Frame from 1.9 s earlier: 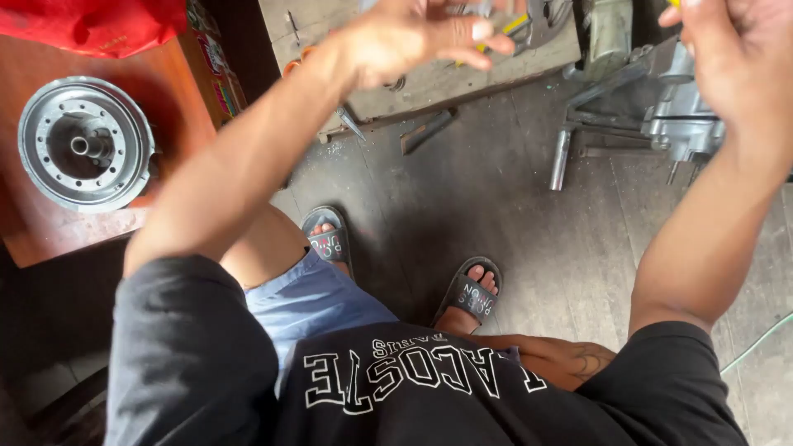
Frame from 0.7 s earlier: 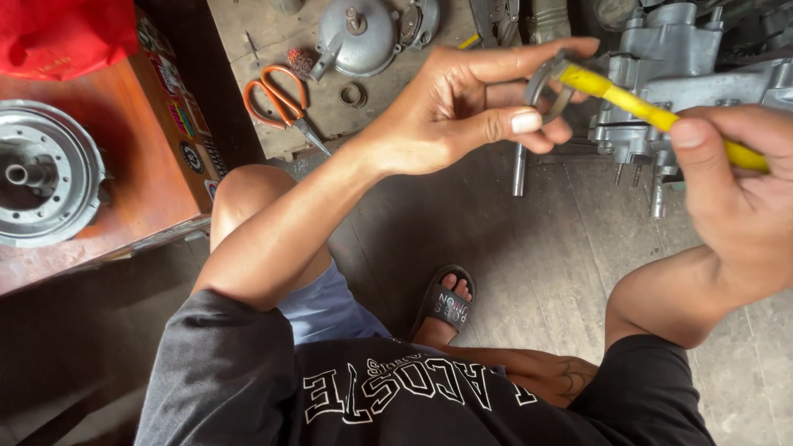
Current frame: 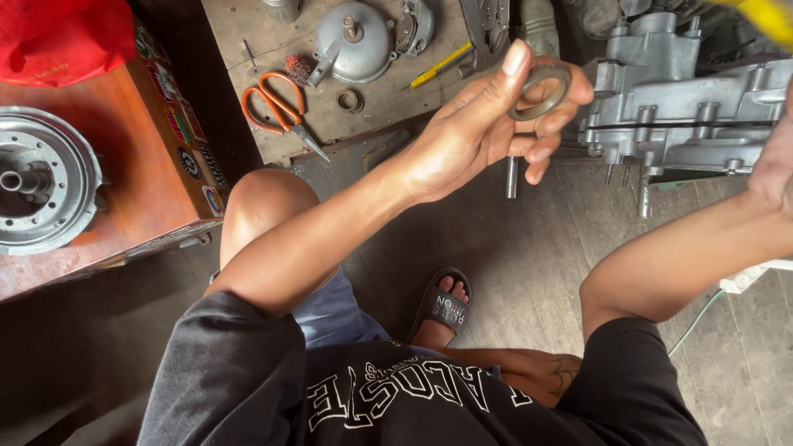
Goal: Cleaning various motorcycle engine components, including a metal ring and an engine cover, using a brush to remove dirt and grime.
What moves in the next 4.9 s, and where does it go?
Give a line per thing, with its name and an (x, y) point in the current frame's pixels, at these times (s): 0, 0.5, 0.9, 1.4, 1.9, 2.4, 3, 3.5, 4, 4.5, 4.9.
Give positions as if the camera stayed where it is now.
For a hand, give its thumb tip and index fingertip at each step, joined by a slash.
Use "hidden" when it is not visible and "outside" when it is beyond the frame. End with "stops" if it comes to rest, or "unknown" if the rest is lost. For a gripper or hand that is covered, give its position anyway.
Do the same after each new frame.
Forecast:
yellow-handled brush: (689, 112) (678, 126) (669, 100) (673, 81) (652, 84) (668, 68) (695, 61) (663, 74) (690, 75) (684, 84) (663, 84)
flat metal ring: (539, 93) (528, 82) (516, 74) (518, 72) (518, 72) (525, 91) (542, 121) (542, 123) (545, 118) (534, 130) (522, 135)
left hand: (522, 53)/(587, 105) (498, 42)/(572, 93) (484, 33)/(569, 81) (487, 36)/(572, 70) (486, 36)/(573, 77) (542, 93)/(580, 109) (561, 129)/(571, 127) (537, 138)/(529, 121) (561, 128)/(560, 130) (559, 133)/(583, 134) (559, 139)/(493, 178)

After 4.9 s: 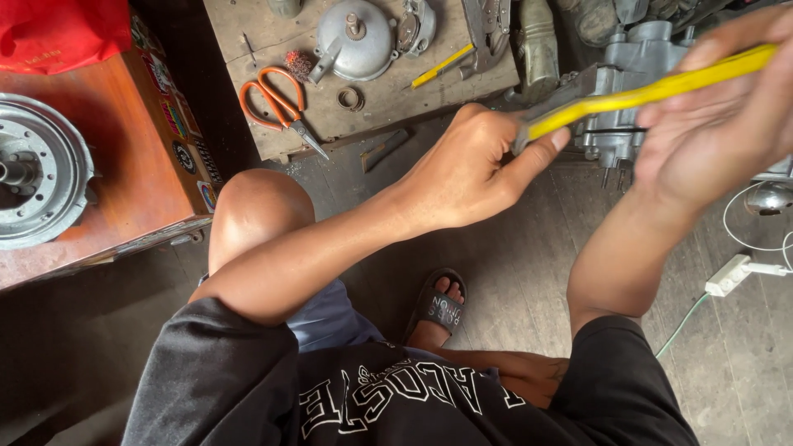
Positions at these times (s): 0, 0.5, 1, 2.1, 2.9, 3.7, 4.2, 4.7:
yellow-handled brush: (659, 89) (700, 62) (698, 59) (629, 110) (651, 102) (652, 111) (634, 113) (631, 108)
flat metal ring: (523, 136) (524, 109) (494, 80) (518, 121) (521, 107) (513, 88) (491, 71) (497, 68)
left hand: (560, 141)/(493, 179) (526, 95)/(567, 66) (518, 71)/(526, 37) (464, 24)/(539, 27) (461, 45)/outside (468, 28)/(523, 10) (418, 57)/outside (394, 41)/outside
right hand: outside/(757, 30) outside/(774, 40) outside/(762, 43) (738, 76)/(715, 43) (777, 112)/(708, 95) (791, 100)/(711, 100) (775, 104)/(694, 94) (763, 89)/(679, 92)

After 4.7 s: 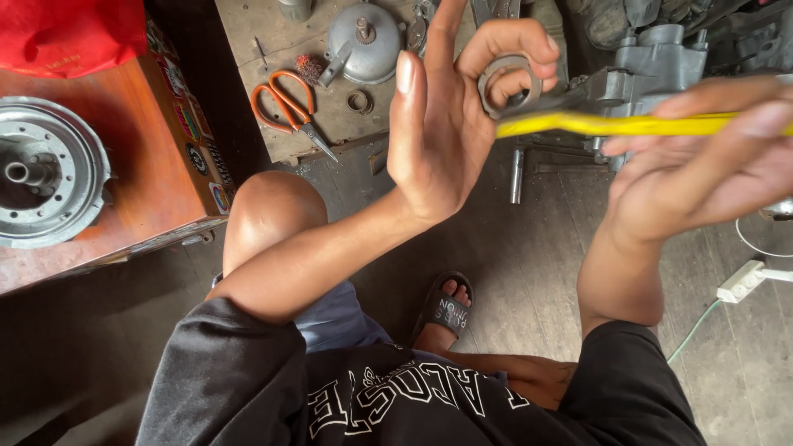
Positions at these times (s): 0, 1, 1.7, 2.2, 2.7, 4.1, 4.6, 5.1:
yellow-handled brush: (644, 125) (630, 172) (617, 172) (623, 181) (633, 166) (597, 165) (602, 168) (586, 165)
flat metal ring: (509, 87) (537, 80) (538, 99) (528, 101) (526, 103) (515, 87) (511, 97) (506, 89)
left hand: (408, 62)/outside (431, 64)/outside (441, 96)/outside (420, 76)/outside (521, 77)/outside (505, 57)/(561, 37) (490, 54)/(562, 50) (435, 24)/(548, 62)
right hand: (780, 111)/(693, 108) (705, 202)/(727, 160) (678, 193)/(700, 163) (686, 199)/(701, 168) (702, 194)/(723, 161) (652, 178)/(677, 150) (666, 177)/(678, 150) (647, 168)/(659, 137)

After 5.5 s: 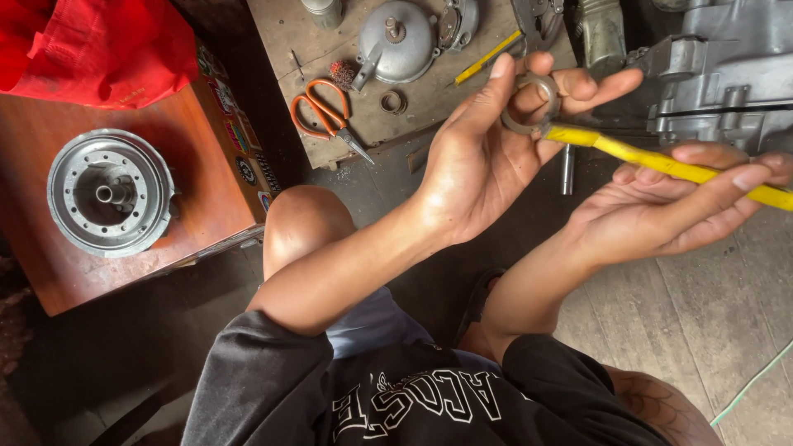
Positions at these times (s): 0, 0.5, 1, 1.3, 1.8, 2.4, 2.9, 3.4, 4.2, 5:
yellow-handled brush: (675, 168) (657, 186) (665, 203) (663, 204) (673, 179) (653, 164) (635, 163) (652, 166) (603, 139) (558, 114)
flat metal ring: (529, 104) (515, 102) (526, 114) (523, 117) (525, 115) (540, 142) (533, 141) (531, 135) (501, 94) (478, 69)
left hand: (507, 63)/(552, 79) (485, 55)/(532, 79) (486, 59)/(543, 95) (486, 60)/(544, 95) (493, 69)/(552, 93) (521, 89)/(596, 107) (497, 68)/(600, 101) (497, 68)/(587, 95) (451, 23)/(551, 37) outside
right hand: (756, 181)/(775, 140) (750, 194)/(742, 164) (774, 225)/(756, 190) (773, 227)/(731, 200) (765, 199)/(741, 160) (726, 175)/(727, 152) (701, 156)/(686, 141) (723, 172)/(711, 151) (615, 141)/(649, 138) (602, 175)/(586, 120)

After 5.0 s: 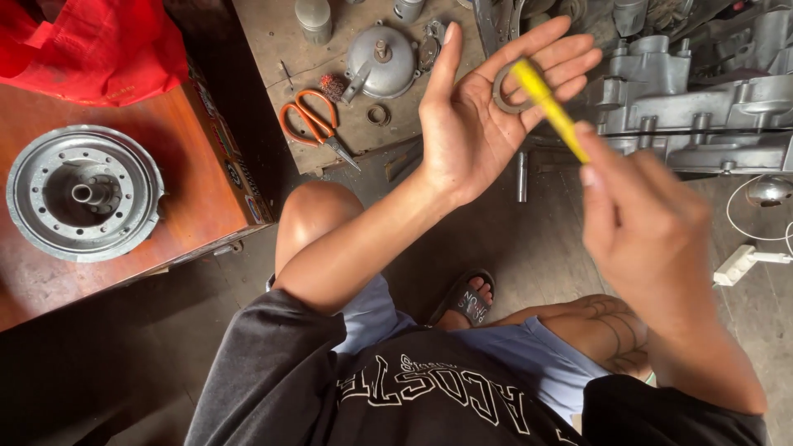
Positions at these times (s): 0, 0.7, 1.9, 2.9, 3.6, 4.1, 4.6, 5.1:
yellow-handled brush: (564, 124) (563, 127) (583, 126) (554, 143) (610, 128) (630, 127) (631, 140) (624, 142)
flat metal ring: (518, 87) (525, 83) (538, 86) (531, 78) (494, 45) hidden hidden hidden
left hand: (456, 24)/(570, 26) (457, 20)/(577, 23) (477, 19)/(591, 26) (469, 18)/(573, 23) (488, 12)/(510, 25) (386, 84)/(392, 85) (391, 127)/(386, 105) (387, 129)/(375, 108)
right hand: (594, 168)/(585, 129) (587, 166)/(581, 126) (602, 158)/(599, 126) (585, 168)/(572, 142) (629, 151)/(622, 123) (648, 147)/(638, 127) (647, 159)/(641, 142) (640, 160)/(632, 145)

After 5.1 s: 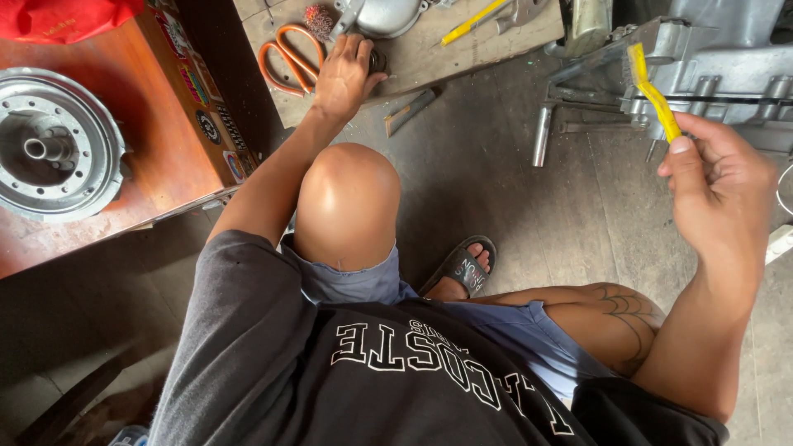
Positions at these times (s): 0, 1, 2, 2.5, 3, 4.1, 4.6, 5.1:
yellow-handled brush: (664, 114) (652, 115) (654, 104) (655, 97) (697, 39) (697, 81) (692, 145) hidden
metal pump housing with round plate: hidden hidden hidden hidden hidden (564, 108) (511, 104) (526, 136)
left hand: (383, 74)/(368, 47) (387, 71)/(373, 43) outside outside outside (573, 48)/(625, 78) (473, 36)/(573, 50) (523, 99)/(561, 109)
right hand: (680, 141)/(674, 119) (668, 141)/(662, 121) (667, 135)/(664, 111) (675, 132)/(667, 109) (647, 56)/(659, 76) (609, 109)/(653, 89) (724, 192)/(745, 160) unknown

